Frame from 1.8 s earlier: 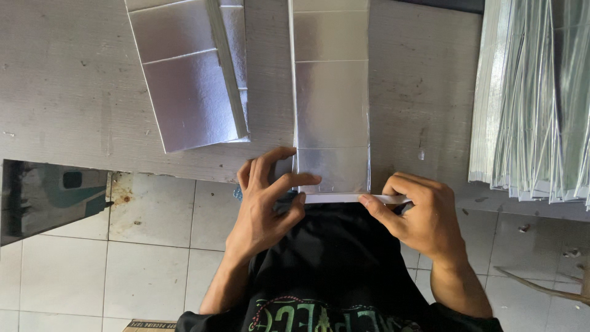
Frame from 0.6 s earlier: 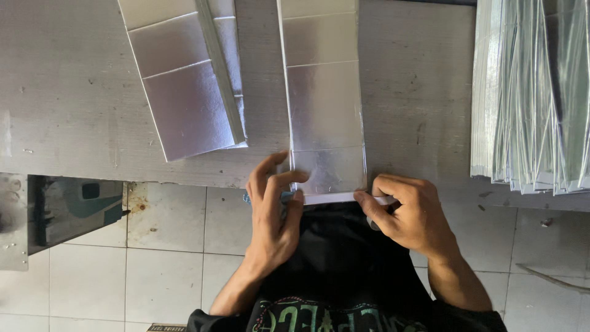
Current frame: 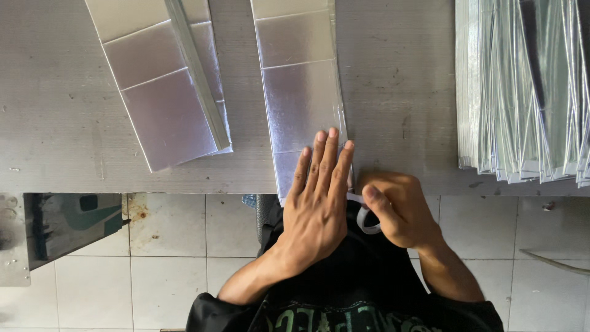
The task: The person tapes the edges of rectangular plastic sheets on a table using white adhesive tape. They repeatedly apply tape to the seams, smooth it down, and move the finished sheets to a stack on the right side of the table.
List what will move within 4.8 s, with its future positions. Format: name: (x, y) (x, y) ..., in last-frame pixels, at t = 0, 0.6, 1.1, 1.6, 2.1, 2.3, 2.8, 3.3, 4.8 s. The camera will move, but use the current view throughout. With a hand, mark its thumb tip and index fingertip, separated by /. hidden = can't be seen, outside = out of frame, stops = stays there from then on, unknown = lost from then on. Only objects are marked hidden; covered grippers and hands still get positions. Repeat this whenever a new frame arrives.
white adhesive tape roll: (369, 218) (402, 247) (416, 249) outside outside outside outside (537, 260) (328, 210)
creased silver rectangular sheet: (301, 81) (301, 81) (322, 84) outside outside outside outside stops
left hand: (338, 191)/(350, 147) (338, 206)/(347, 174) (375, 246)/(373, 224) (337, 217)/(334, 205) (332, 214)/(330, 203) (332, 214)/(332, 203) (327, 212)/(329, 202) (308, 211)/(295, 183) (282, 206)/(288, 185)
right hand: (362, 199)/(374, 221) (386, 235)/(407, 229) (409, 224)/(433, 233) outside outside outside outside (504, 310)/(543, 193) (310, 202)/(315, 206)

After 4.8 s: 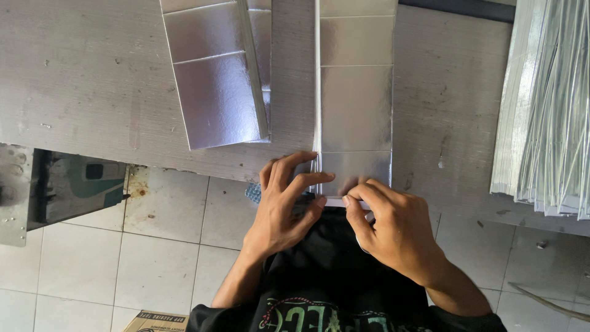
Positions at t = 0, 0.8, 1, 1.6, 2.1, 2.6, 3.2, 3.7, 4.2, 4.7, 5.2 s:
white adhesive tape roll: (367, 214) (416, 211) (423, 208) (414, 208) (417, 209) (415, 229) (467, 267) (434, 255) outside outside (506, 281)
creased silver rectangular sheet: (357, 81) (357, 81) (357, 81) (357, 81) (357, 81) (357, 81) (357, 81) (392, 87) outside outside outside
left hand: (321, 203)/(331, 182) (324, 204)/(335, 190) (324, 205)/(335, 190) (347, 205)/(338, 189) (323, 199)/(335, 186) (389, 197)/(396, 156) (399, 215)/(401, 164) (424, 245)/(436, 220) (380, 225)/(380, 202) (363, 214)/(365, 195) (343, 214)/(335, 179)
right hand: (350, 203)/(353, 208) (384, 214)/(402, 205) (392, 206)/(407, 213) (382, 202)/(406, 218) (385, 200)/(408, 221) (408, 197)/(416, 223) (488, 280)/(470, 268) (422, 229)/(444, 236) outside outside (495, 322)/(502, 237)

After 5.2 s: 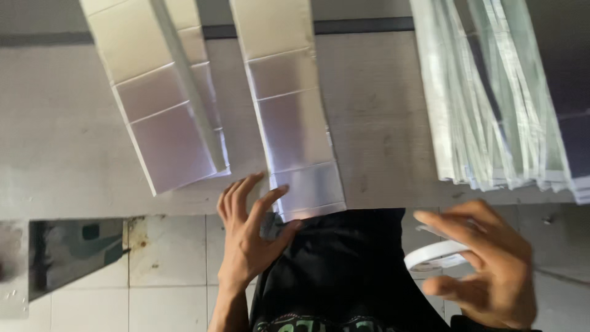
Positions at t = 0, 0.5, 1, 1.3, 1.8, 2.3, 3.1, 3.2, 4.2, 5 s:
white adhesive tape roll: (439, 256) (315, 238) (314, 224) (315, 227) (342, 217) (368, 208) (366, 210) (366, 210) hidden (387, 243)
left hand: (301, 226)/(285, 195) (296, 231)/(286, 203) (264, 228)/(283, 204) (277, 222)/(283, 203) (283, 222)/(288, 207) (283, 223)/(291, 207) (297, 216)/(295, 209) (287, 219)/(295, 209) (341, 202)/(337, 165) (354, 227)/(354, 198)
right hand: (433, 296)/(432, 217) (305, 224)/(313, 233) (298, 218)/(303, 222) (298, 217)/(303, 221) (307, 225)/(319, 198) (340, 213)/(364, 218) (338, 209)/(362, 222) (338, 208)/(362, 222) (355, 216)/(370, 230) (362, 223)/(386, 223)

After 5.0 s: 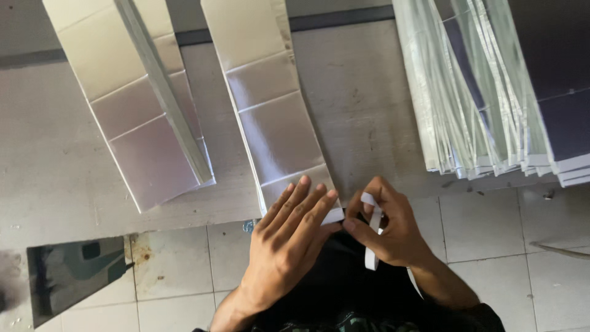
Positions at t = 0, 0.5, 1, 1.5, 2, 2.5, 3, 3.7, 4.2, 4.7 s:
white adhesive tape roll: (373, 242) (496, 255) outside (588, 262) (318, 243) hidden hidden hidden (364, 210) (357, 207)
creased silver rectangular sheet: (271, 109) (368, 81) (589, 5) outside stops
left hand: (339, 228)/(335, 200) (321, 236)/(304, 220) (312, 224)/(311, 215) (297, 226)/(290, 215) (289, 230)/(275, 208) (269, 239)/(274, 215) (268, 236)/(274, 213) (269, 230)/(277, 214) stops
right hand: (348, 223)/(371, 221) (508, 228)/(540, 248) outside (562, 259)/(589, 195) (316, 241)/(321, 243) (283, 226)/(293, 233) (284, 226)/(294, 233) (284, 224)/(293, 222) (336, 218)/(347, 212) (325, 210)/(356, 219)

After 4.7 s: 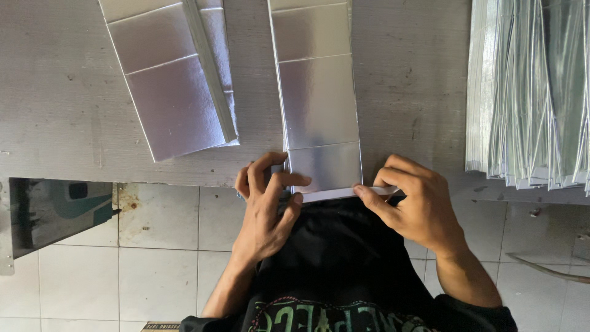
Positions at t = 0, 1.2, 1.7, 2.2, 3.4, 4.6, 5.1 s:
white adhesive tape roll: (392, 195) (388, 217) (421, 236) (430, 240) outside (323, 219) (349, 213)
creased silver rectangular sheet: (316, 75) (316, 75) (316, 75) (335, 62) outside stops
left hand: (295, 202)/(307, 188) (361, 185)/(365, 142) (350, 199)/(368, 164) (397, 248)/(399, 218) (324, 204)/(324, 193) (305, 213)/(303, 186) (279, 207)/(300, 184)
right hand: (356, 192)/(388, 207) (379, 186)/(392, 214) (404, 224)/(422, 225) (419, 216)/(445, 225) outside (313, 199)/(321, 205) (311, 199)/(318, 205)

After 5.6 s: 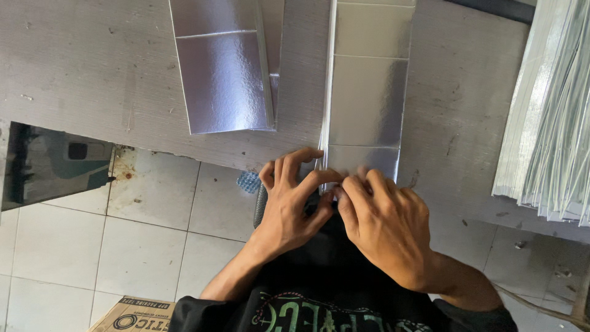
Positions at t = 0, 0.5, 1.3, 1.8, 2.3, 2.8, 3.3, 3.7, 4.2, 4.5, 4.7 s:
white adhesive tape roll: (407, 213) (433, 211) (422, 209) (423, 210) (424, 232) (427, 231) (454, 256) (440, 252) (573, 308) outside outside
creased silver rectangular sheet: (370, 73) (370, 73) (370, 73) (370, 73) (370, 73) (370, 73) (370, 73) (385, 71) (508, 53) outside outside
left hand: (329, 200)/(342, 181) (329, 199)/(342, 185) (375, 204)/(347, 181) (332, 196)/(340, 186) (386, 195)/(417, 153) (401, 197)/(419, 155) (388, 207)/(421, 168) (414, 217)/(437, 193) (395, 222)/(397, 212) (374, 206)/(379, 199) (369, 202)/(371, 191)
right hand: (345, 195)/(352, 193) (401, 207)/(414, 210) (386, 199)/(419, 217) (390, 200)/(416, 216) (422, 192)/(414, 222) (435, 200)/(422, 226) (452, 239)/(464, 242) (418, 223)/(441, 226) outside outside outside

